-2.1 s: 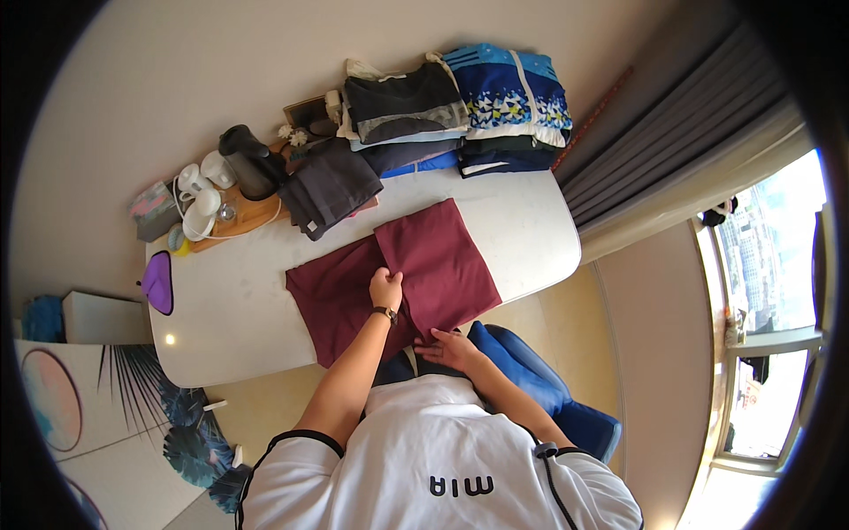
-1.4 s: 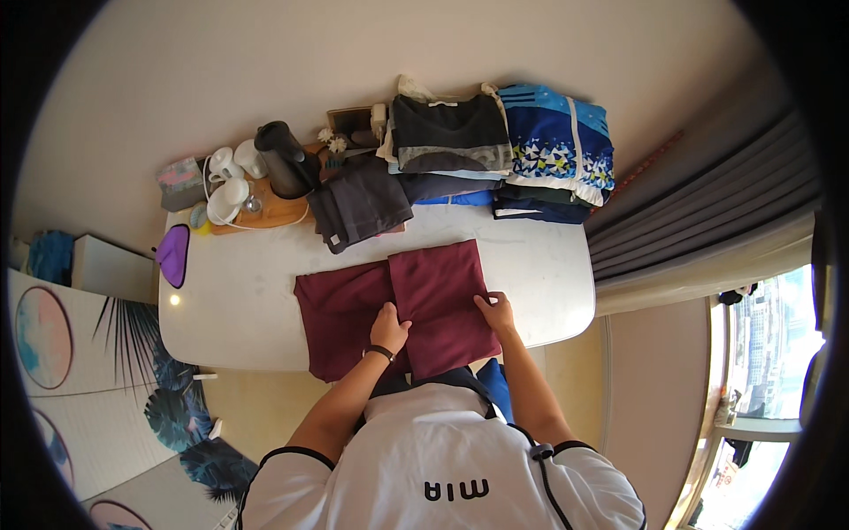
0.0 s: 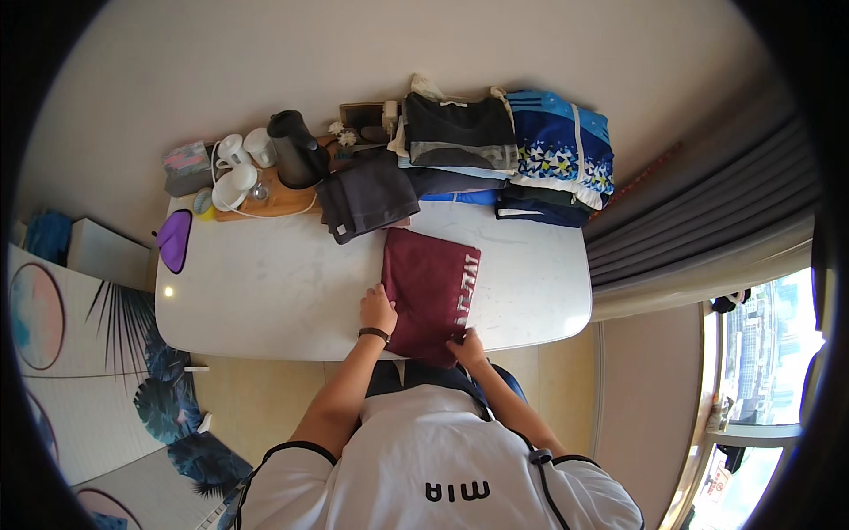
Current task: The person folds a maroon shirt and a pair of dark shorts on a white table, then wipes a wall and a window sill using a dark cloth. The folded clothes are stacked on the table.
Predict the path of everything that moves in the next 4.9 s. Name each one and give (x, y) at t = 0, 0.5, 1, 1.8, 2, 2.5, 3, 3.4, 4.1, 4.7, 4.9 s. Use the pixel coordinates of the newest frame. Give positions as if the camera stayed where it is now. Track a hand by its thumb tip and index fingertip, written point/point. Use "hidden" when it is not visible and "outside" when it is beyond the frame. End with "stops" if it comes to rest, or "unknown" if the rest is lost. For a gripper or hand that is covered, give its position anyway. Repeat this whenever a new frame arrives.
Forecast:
maroon shirt: (428, 295) (431, 306) (495, 246) (446, 301) (468, 302) (561, 126) (556, 139) stops
dark gray shorts: (367, 195) (367, 195) (367, 195) (367, 195) (367, 195) (367, 195) (367, 195) (369, 194) (384, 229) (439, 275) (448, 276)
small stack of colorful folded clothes: (399, 221) (399, 221) (399, 221) (399, 221) (399, 221) (399, 221) (399, 221) (399, 221) (351, 205) (430, 230) (430, 230)
left hand: (394, 301)/(384, 287) (387, 314)/(373, 302) (396, 290)/(403, 300) (413, 292)/(410, 291) (422, 277)/(423, 275) (526, 153)/(509, 135) (375, 248)/(357, 207) (358, 216)/(327, 211) (377, 255)/(354, 247) (425, 291)/(408, 270) (422, 284)/(406, 267)
right hand: (446, 342)/(459, 334) (451, 325)/(456, 322) (485, 282)/(484, 265) (473, 315)/(472, 314) (510, 305)/(505, 299) (606, 152)/(621, 139) (540, 191)/(563, 162) (456, 249)/(466, 236) (424, 250)/(425, 247) (467, 290)/(481, 280) (483, 292)/(503, 269)

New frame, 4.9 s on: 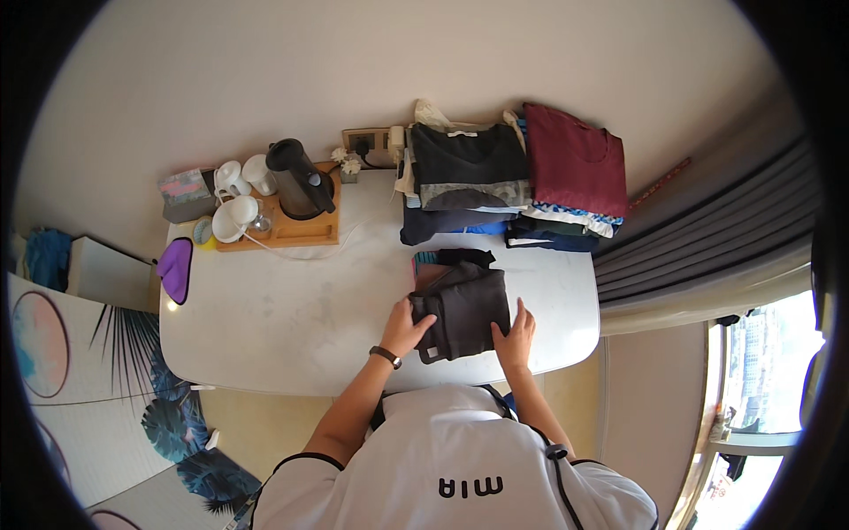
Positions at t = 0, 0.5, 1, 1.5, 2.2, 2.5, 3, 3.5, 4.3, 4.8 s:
dark gray shorts: (460, 314) (467, 311) (467, 309) (483, 312) (442, 315) (443, 320) (450, 319) (453, 319) (489, 311) (487, 320)
left hand: (433, 319)/(417, 300) (424, 325)/(412, 310) (443, 335)/(440, 301) (452, 331)/(449, 308) (353, 277)/(373, 280) (348, 295)/(347, 301) (408, 324)/(390, 301) (411, 324)/(406, 321) (446, 285)/(421, 272) (395, 320)/(400, 310)
right hand: (493, 325)/(514, 303) (436, 343)/(461, 309) (496, 315)/(489, 311) (528, 323)/(518, 309) (460, 327)/(459, 290) (455, 328)/(463, 286) (459, 327)/(465, 287) (466, 323)/(472, 281) (532, 304)/(531, 292) (503, 322)/(514, 289)

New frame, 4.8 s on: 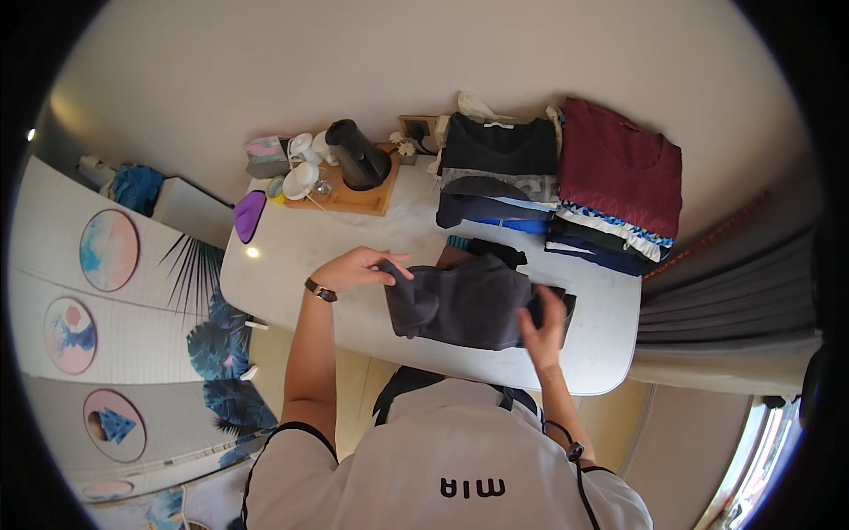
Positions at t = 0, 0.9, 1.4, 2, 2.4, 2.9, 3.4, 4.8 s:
left hand: (392, 285)/(401, 277) (422, 301)/(437, 285) (445, 288)/(440, 279) (398, 292)/(408, 281) (443, 280)/(439, 266) (434, 297)/(430, 293) (436, 273)/(427, 268) (431, 292)/(437, 283)
right hand: (512, 321)/(532, 290) (484, 310)/(480, 300) (500, 322)/(510, 314) (458, 303)/(460, 288) (477, 328)/(484, 325) (542, 337)/(565, 350) (539, 327)/(551, 322) (521, 331)/(520, 319)

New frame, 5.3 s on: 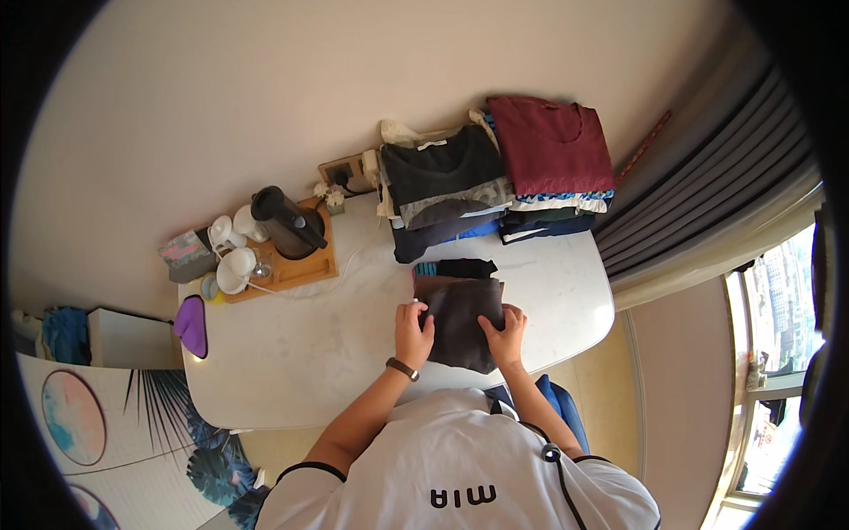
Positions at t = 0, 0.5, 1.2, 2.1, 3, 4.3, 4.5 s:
dark gray shorts: (462, 323) (460, 316) (460, 293) (456, 288) (439, 279) (431, 288) (431, 288)
purple and dark gray cleaning cloth: (191, 326) (191, 326) (191, 326) (191, 326) (191, 326) (202, 328) (188, 375)
left hand: (429, 317)/(423, 306) (443, 313)/(413, 306) (425, 303)/(403, 299) (421, 306)/(401, 310) (404, 347)/(391, 340) (250, 458)/(248, 453) (222, 433)/(203, 426)
right hand: (480, 320)/(500, 310) (478, 313)/(501, 310) (473, 295)/(490, 288) (465, 294)/(487, 271) (462, 315)/(464, 271) (222, 346)/(221, 342) (200, 368)/(201, 366)

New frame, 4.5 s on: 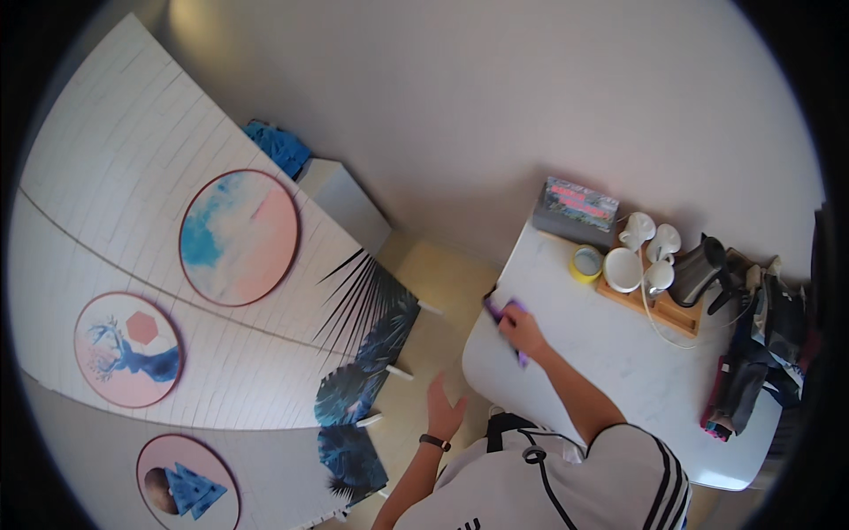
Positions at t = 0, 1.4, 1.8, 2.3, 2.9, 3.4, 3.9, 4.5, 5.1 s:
purple and dark gray cleaning cloth: (507, 325) (544, 289) (532, 310) (515, 378) (570, 387) (610, 353) (573, 355) (600, 426) (647, 431)
left hand: (467, 398)/(449, 376) (550, 308)/(561, 285) (535, 326)/(544, 302) (505, 395)/(518, 366) (544, 414)/(576, 381) (596, 387)/(618, 348) (559, 382)/(570, 341) (570, 441)/(593, 402) (607, 458)/(644, 413)
right hand: (505, 322)/(503, 319) (552, 317)/(570, 290) (536, 330)/(557, 302) (514, 387)/(535, 365) (560, 404)/(589, 385) (607, 377)/(637, 348) (565, 359)/(584, 335) (579, 432)/(616, 419) (625, 427)/(655, 416)

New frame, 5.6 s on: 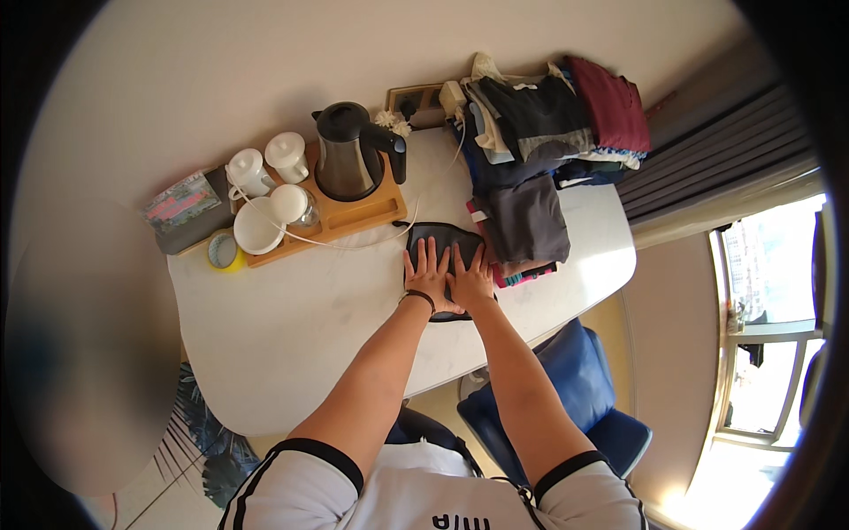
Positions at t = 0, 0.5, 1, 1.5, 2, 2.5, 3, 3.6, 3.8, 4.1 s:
purple and dark gray cleaning cloth: (444, 269) (437, 316) (435, 347) (397, 359) (293, 399) (309, 389) (409, 348) (484, 317) (487, 322) (494, 318)
right hand: (444, 275)/(455, 244) (434, 325)/(446, 289) (436, 365)/(459, 334) (404, 358)/(402, 354) (299, 388)/(292, 389) (333, 377)/(329, 371) (435, 332)/(434, 332) (501, 306)/(500, 306) (509, 307)/(509, 309) (518, 307)/(515, 313)

